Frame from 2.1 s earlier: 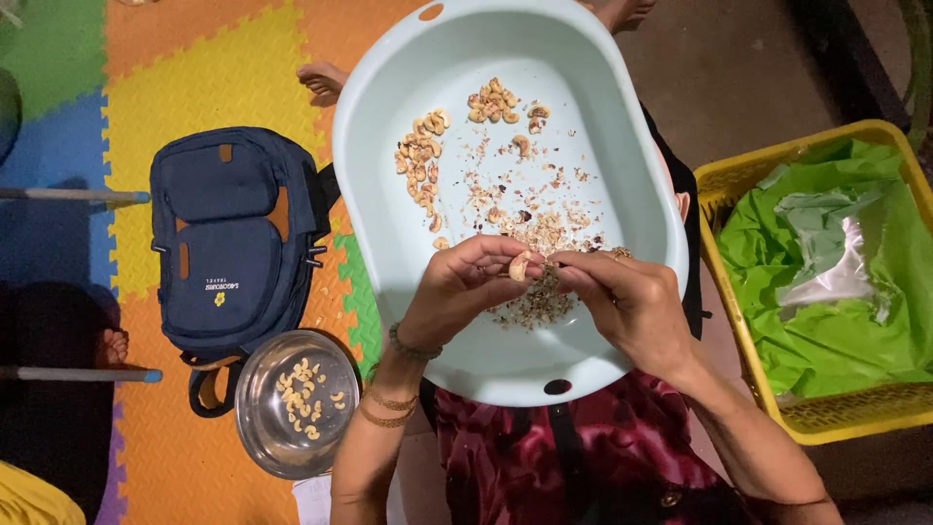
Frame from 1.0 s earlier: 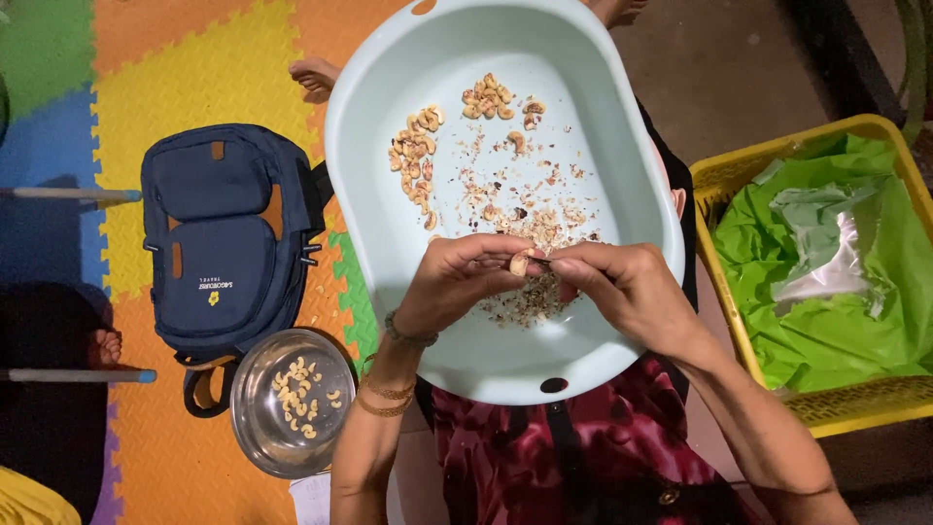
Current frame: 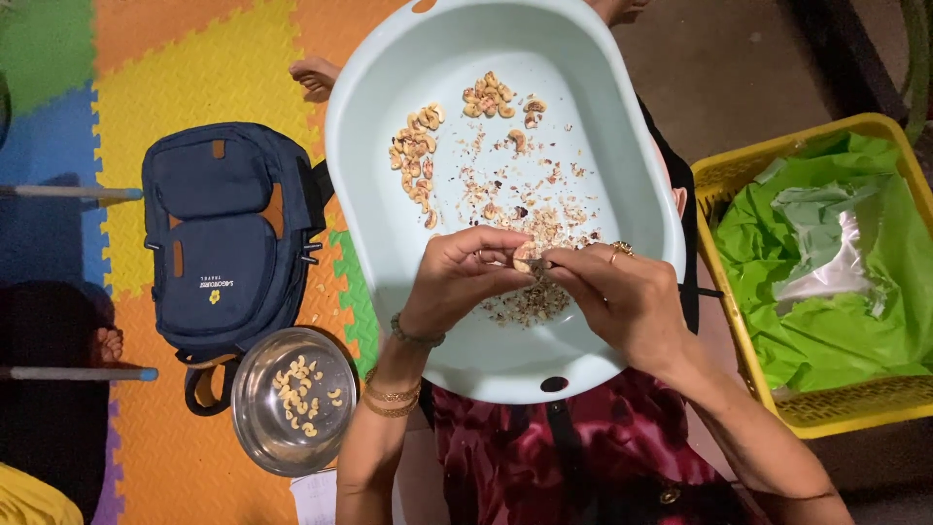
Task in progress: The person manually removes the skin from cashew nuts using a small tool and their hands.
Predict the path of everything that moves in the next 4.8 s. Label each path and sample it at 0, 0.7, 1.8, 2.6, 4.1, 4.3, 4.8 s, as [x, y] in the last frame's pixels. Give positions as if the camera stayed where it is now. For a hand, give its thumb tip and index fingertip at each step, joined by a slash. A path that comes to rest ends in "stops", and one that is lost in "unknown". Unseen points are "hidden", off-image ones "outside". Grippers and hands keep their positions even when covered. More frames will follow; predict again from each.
right hand: [560, 267]/[542, 257] [552, 255]/[543, 257] [547, 250]/[551, 255] [556, 254]/[552, 246] [559, 253]/[552, 242] [558, 252]/[541, 248] [571, 258]/[550, 255]

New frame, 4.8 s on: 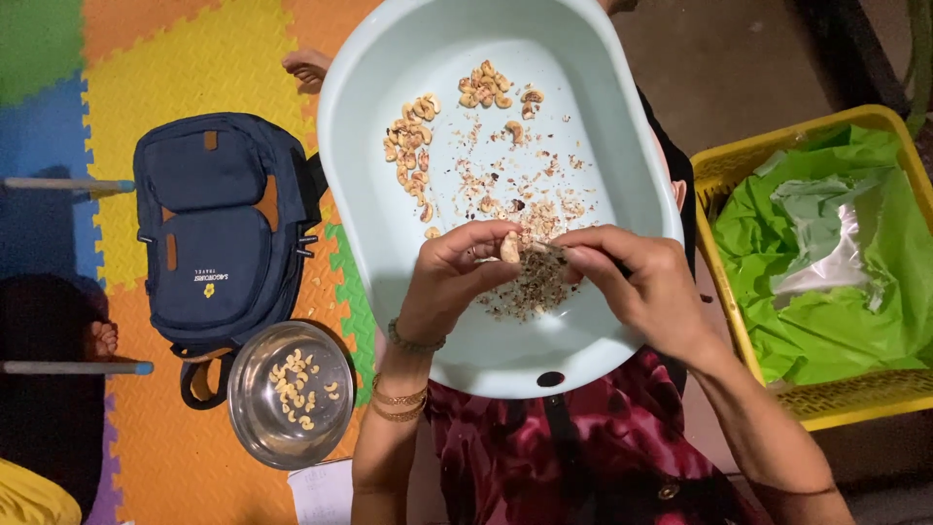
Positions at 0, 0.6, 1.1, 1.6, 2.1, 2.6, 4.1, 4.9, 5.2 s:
small black-handled knife: [615, 268] [617, 275] [618, 269] [616, 268] [616, 274] [616, 271] [607, 264] [598, 243] [605, 243]
cashew nut: [510, 248] [512, 247] [510, 247] [508, 249] [509, 247] [511, 250] [515, 252] [529, 246] [539, 240]
left hand: [514, 276]/[516, 233] [514, 272]/[512, 231] [510, 270]/[513, 231] [510, 272]/[511, 235] [513, 271]/[510, 235] [515, 272]/[516, 238] [514, 269]/[521, 234] [510, 240]/[532, 235] [529, 254]/[539, 228]
right hand: [571, 256]/[549, 252] [552, 262]/[537, 252] [555, 254]/[546, 255] [561, 254]/[547, 246] [552, 264]/[537, 254] [547, 257]/[542, 254] [557, 249]/[543, 239] [548, 244]/[542, 228] [556, 247]/[559, 234]

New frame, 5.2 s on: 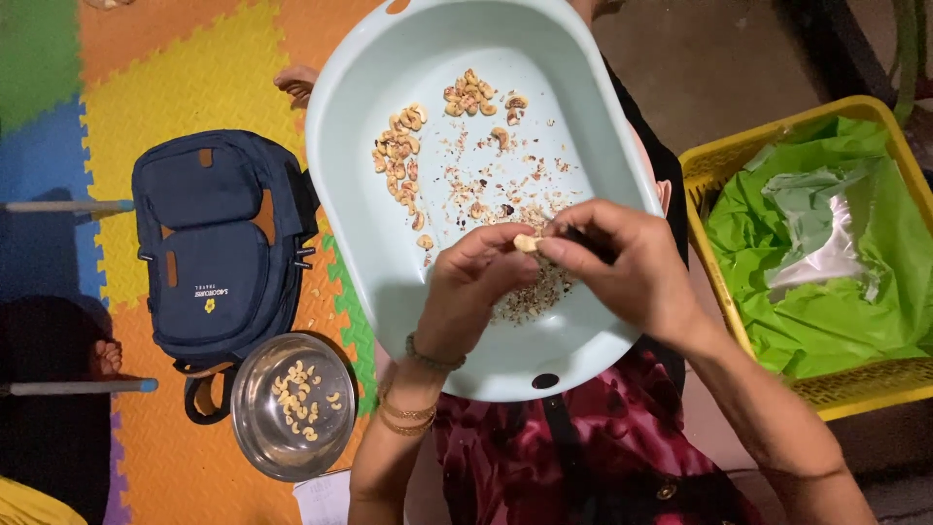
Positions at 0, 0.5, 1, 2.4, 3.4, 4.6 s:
small black-handled knife: [590, 244] [586, 258] [592, 258] [570, 260] [599, 277] [604, 279]
cashew nut: [526, 244] [517, 238] [527, 238] [503, 243] [493, 244] [503, 243]
left hand: [517, 257]/[527, 231] [509, 252]/[513, 221] [527, 263]/[526, 215] [494, 263]/[497, 225] [493, 266]/[488, 235] [491, 262]/[491, 235]
right hand: [543, 249]/[545, 236] [536, 253]/[531, 240] [538, 254]/[532, 226] [519, 256]/[510, 232] [537, 261]/[526, 252] [545, 261]/[534, 256]

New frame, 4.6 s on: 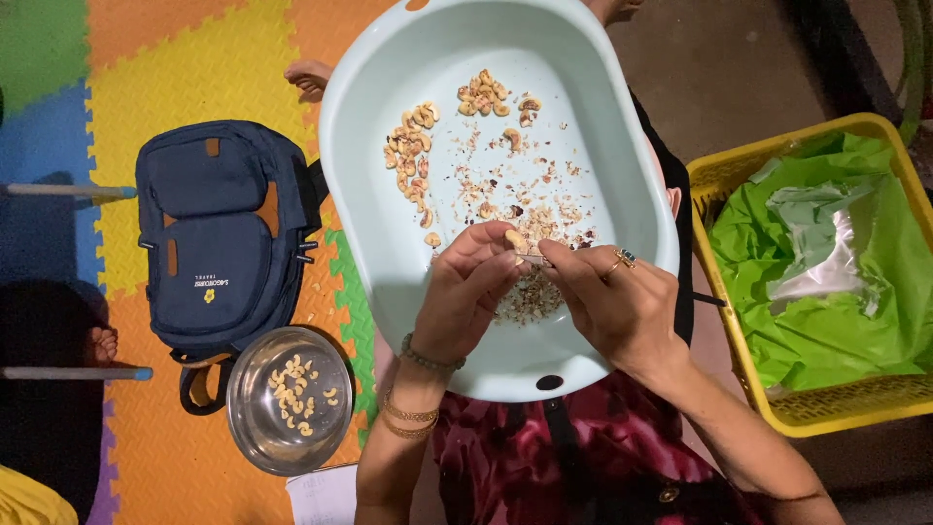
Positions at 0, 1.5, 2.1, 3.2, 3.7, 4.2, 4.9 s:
small black-handled knife: [620, 280] [620, 278] [627, 267] [620, 283] [641, 279] stops
cashew nut: [516, 241] [520, 243] [526, 250] [532, 248] [409, 278] [291, 362] hidden
cashew nut: [433, 239] [433, 239] [433, 239] [433, 239] [433, 239] [433, 239] [447, 224]
left hand: [503, 259]/[503, 231] [506, 258]/[511, 232] [516, 260]/[521, 236] [526, 276]/[528, 238] [402, 290]/[401, 281] [302, 346]/[280, 342] [454, 233]/[454, 223]
right hand: [560, 260]/[549, 254] [551, 256]/[553, 262] [568, 246]/[557, 247] [548, 260]/[548, 257] [579, 261]/[571, 249] [574, 263]/[572, 250] [571, 264]/[565, 253]

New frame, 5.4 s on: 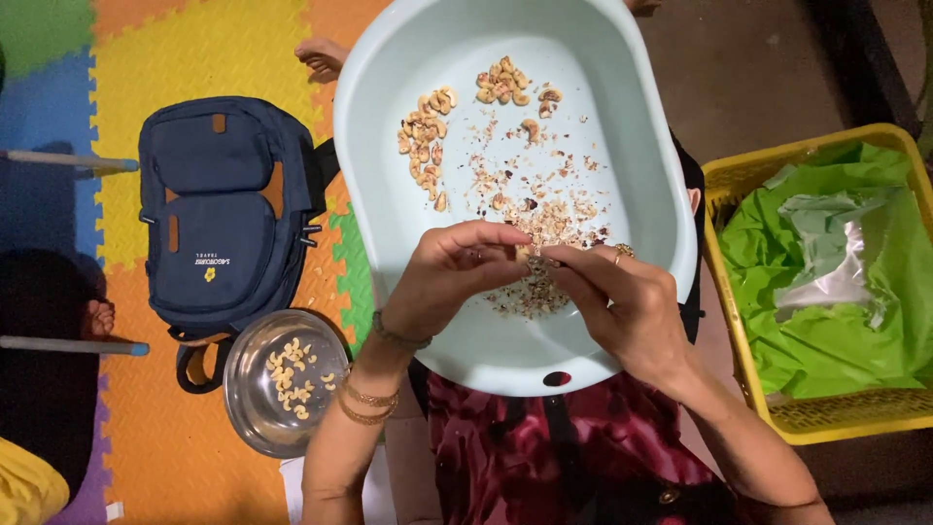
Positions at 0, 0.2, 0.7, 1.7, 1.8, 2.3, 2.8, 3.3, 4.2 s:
small black-handled knife: [615, 284] [615, 284] [633, 282] [653, 277] [654, 277] [668, 263] [638, 283] [645, 281] [635, 282]
cashew nut: [523, 252] [525, 249] [548, 242] [551, 239] [551, 239] [546, 250] [541, 241] [540, 241] [547, 249]
left hand: [516, 274]/[524, 245] [526, 276]/[524, 242] [547, 266]/[546, 236] [544, 257]/[543, 233] [542, 256]/[542, 233] [535, 263]/[538, 243] [540, 260]/[537, 234] [544, 262]/[539, 237] [544, 273]/[544, 239]
right hand: [561, 270]/[545, 253] [567, 270]/[554, 252] [584, 261]/[569, 244] [592, 251]/[580, 244] [591, 249]/[579, 243] [604, 235]/[594, 224] [581, 260]/[575, 250] [580, 252]/[574, 251] [577, 263]/[566, 250]

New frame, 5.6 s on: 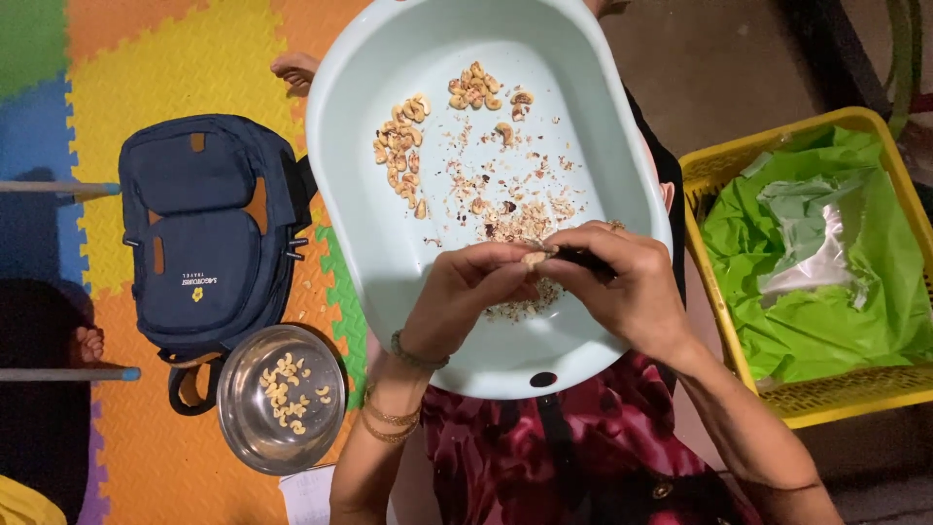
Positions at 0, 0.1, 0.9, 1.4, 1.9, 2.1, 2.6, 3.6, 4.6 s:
small black-handled knife: [589, 261] [589, 259] [599, 260] [624, 276] [626, 277] [622, 279] [644, 276] [623, 272] [634, 270]
cashew nut: [534, 258] [536, 262] [530, 249] [521, 247] [519, 245] [519, 244] [520, 248] [548, 254] [540, 253]
left hand: [520, 271]/[533, 257] [524, 270]/[540, 259] [517, 254]/[531, 229] [519, 265]/[523, 229] [523, 265]/[518, 235] [523, 263]/[514, 236] [519, 260]/[507, 216] [536, 267]/[537, 252] [532, 259]/[539, 249]
right hand: [543, 267]/[540, 246] [541, 267]/[538, 251] [556, 263]/[545, 245] [562, 264]/[546, 251] [558, 262]/[545, 253] [553, 259]/[548, 254] [564, 242]/[562, 245] [575, 259]/[560, 242] [587, 242]/[569, 235]

